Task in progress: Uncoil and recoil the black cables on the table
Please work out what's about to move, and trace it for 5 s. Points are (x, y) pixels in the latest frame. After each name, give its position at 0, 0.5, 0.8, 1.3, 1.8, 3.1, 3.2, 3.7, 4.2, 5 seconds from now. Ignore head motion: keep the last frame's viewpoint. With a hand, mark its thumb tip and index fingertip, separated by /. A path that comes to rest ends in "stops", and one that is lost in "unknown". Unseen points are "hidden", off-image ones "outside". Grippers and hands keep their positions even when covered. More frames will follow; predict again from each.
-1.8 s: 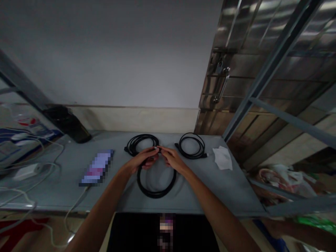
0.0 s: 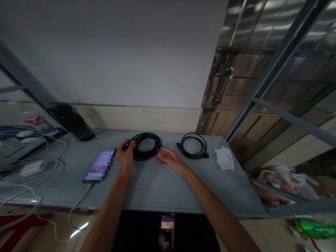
thin black cable: (193, 146) (193, 146) (193, 146) (193, 146) (193, 146) (197, 145) (197, 145) (198, 142) (189, 144) (183, 142)
left hand: (134, 141)/(131, 140) (134, 145)/(135, 141) (134, 147)/(136, 140) (145, 145)/(147, 143) (158, 154)/(159, 149) (158, 148)/(158, 147) (158, 148)/(158, 148) (158, 148)/(158, 148) (180, 144)/(183, 146) (164, 136)/(166, 144)
right hand: (158, 156)/(156, 151) (158, 157)/(158, 157) (158, 156)/(157, 150) (159, 155)/(158, 147) (172, 145)/(172, 139) (185, 153)/(188, 153) (185, 154)/(188, 153) (190, 148)/(192, 148) (182, 154)/(184, 153) (189, 147)/(187, 150)

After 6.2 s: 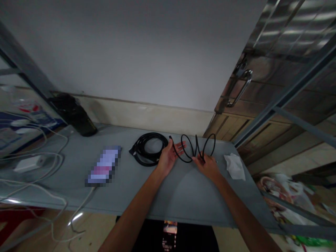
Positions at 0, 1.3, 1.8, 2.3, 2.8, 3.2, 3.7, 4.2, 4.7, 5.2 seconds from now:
thin black cable: (193, 148) (197, 144) (225, 138) (214, 124) (183, 136) (185, 143) (185, 142) (181, 138) (172, 135) (154, 138)
left hand: (172, 139)/(179, 144) (166, 137)/(170, 142) (162, 137)/(167, 140) (159, 137)/(165, 139) (167, 139)/(171, 138) (181, 146)/(179, 144) (180, 143)/(180, 142) (175, 140)/(174, 146) (165, 136)/(161, 142) (148, 138)/(144, 143)
right hand: (193, 158)/(197, 160) (225, 146)/(216, 148) outside unknown

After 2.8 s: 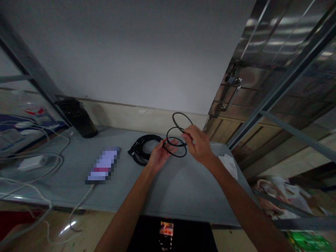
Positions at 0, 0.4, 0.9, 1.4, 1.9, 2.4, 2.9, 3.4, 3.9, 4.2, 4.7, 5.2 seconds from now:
coiled black cable: (146, 149) (146, 149) (146, 149) (146, 149) (146, 149) (146, 149) (146, 149) (150, 149) (168, 153) (168, 153) (167, 155) (168, 156)
coiled black cable: (145, 151) (145, 151) (145, 151) (145, 151) hidden hidden hidden hidden (168, 154) (168, 155) (167, 158) (168, 160)
thin black cable: (178, 136) (181, 144) (181, 143) (177, 139) (169, 136) (152, 139) (155, 143) (152, 141) (169, 146) (169, 147) (170, 147) (170, 150)
left hand: (164, 140)/(168, 139) (176, 146)/(175, 145) (176, 143)/(176, 143) (171, 140)/(170, 146) (162, 137)/(158, 142) (146, 139)/(143, 143) (146, 144)/(142, 136) (147, 147)/(143, 141) (163, 150)/(158, 138) (162, 147)/(154, 138) (163, 150)/(157, 139) (161, 145)/(158, 140)
right hand: (184, 135)/(182, 135) (173, 155)/(170, 152) (176, 157)/(173, 150) (187, 151)/(182, 148) (180, 151)/(179, 141) (176, 153)/(173, 150) (176, 154)/(174, 154) (175, 155)/(173, 153) (178, 149)/(181, 141) (178, 149)/(181, 141) (168, 171)/(176, 141) (169, 164)/(175, 146)

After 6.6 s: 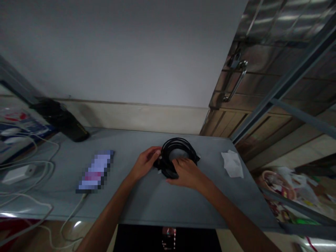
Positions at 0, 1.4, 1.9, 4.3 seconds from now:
coiled black cable: (178, 157) (205, 155) stops
coiled black cable: (178, 159) (205, 157) stops
thin black cable: (178, 154) (204, 153) stops
left hand: (160, 152)/(163, 149) (154, 149)/(155, 150) stops

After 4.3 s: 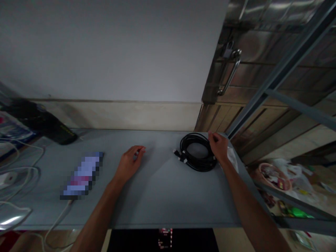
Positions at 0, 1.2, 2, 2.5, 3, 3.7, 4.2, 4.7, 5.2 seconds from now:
coiled black cable: (199, 153) (199, 153) (198, 154) (198, 147) (199, 145) stops
thin black cable: (198, 150) (198, 150) (197, 150) (197, 143) stops

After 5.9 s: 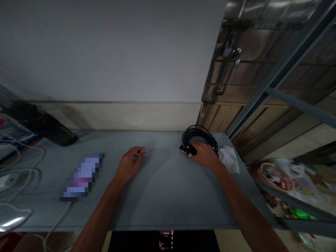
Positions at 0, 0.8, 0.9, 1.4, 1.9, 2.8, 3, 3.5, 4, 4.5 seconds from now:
thin black cable: (199, 142) (204, 132) (207, 130) (222, 125) (164, 135) (154, 146) (148, 146) (144, 147) (144, 147) (141, 149)
left hand: (145, 151)/(145, 151) (144, 150)/(145, 151) (144, 150)/(145, 151) (143, 150)/(145, 151) (137, 147)/(147, 147) (139, 146)/(141, 143) (133, 144)/(135, 144) (133, 146)/(129, 140) (131, 147)/(129, 142) (126, 149)/(125, 142)
right hand: (185, 152)/(190, 148) (198, 136)/(200, 136) (202, 135)/(201, 135) (217, 134)/(220, 129) (152, 159)/(148, 152) (152, 167)/(150, 159) (154, 164)/(149, 159) (158, 163)/(151, 156) (158, 157)/(157, 152) (173, 141)/(171, 149)

